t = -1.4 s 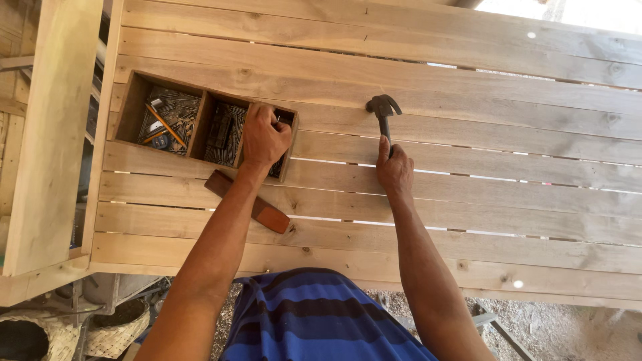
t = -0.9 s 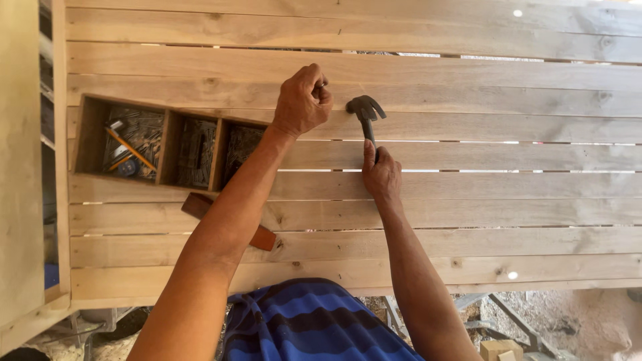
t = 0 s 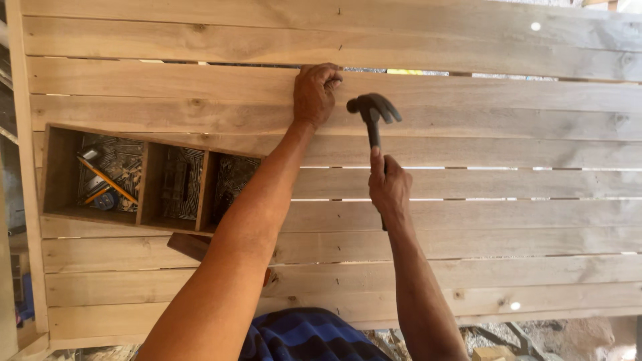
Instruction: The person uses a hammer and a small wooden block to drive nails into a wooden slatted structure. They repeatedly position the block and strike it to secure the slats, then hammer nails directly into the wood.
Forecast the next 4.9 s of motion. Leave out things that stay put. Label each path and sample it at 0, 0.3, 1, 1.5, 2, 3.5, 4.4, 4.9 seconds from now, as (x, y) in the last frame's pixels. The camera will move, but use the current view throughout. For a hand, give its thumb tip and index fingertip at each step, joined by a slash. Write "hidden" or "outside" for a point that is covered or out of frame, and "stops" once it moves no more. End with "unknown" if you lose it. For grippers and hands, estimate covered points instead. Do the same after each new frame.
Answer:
claw hammer: (373, 130) (386, 86) (358, 101) (354, 152) (356, 158) (383, 206) (366, 200) (366, 162)
left hand: (339, 78)/(339, 77) (340, 77)/(340, 77) (338, 81)/(340, 77) (245, 142)/(246, 137) (237, 181)/(239, 176) (335, 178)/(338, 177) (338, 178)/(339, 177) (240, 174)/(241, 177)
right hand: (377, 148)/(376, 177) (385, 113)/(387, 147) (362, 119)/(366, 149) (356, 170)/(363, 192) (355, 174)/(362, 192) (375, 232)/(388, 252) (361, 224)/(373, 244) (357, 179)/(369, 199)

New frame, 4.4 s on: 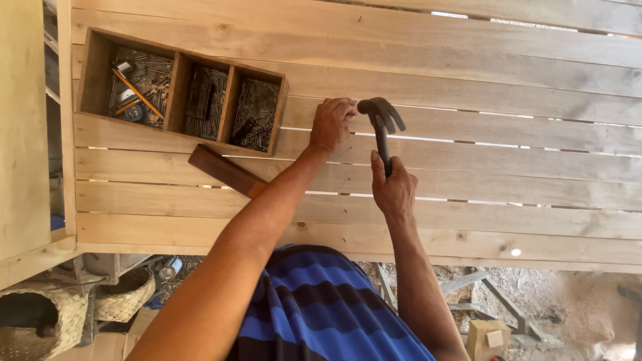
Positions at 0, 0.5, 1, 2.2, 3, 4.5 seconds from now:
claw hammer: (380, 130) (382, 98) (380, 99) (380, 104) (397, 89) (386, 99)
left hand: (354, 113)/(355, 111) (261, 105)/(261, 109) (262, 115)/(263, 113) (356, 72)/(356, 70) (353, 83)/(355, 79) (263, 112)/(264, 117)
right hand: (374, 152)/(384, 176) (373, 114)/(382, 138) (372, 116)/(381, 137) (373, 120)/(380, 144) (394, 113)/(397, 142) (385, 115)/(387, 140)

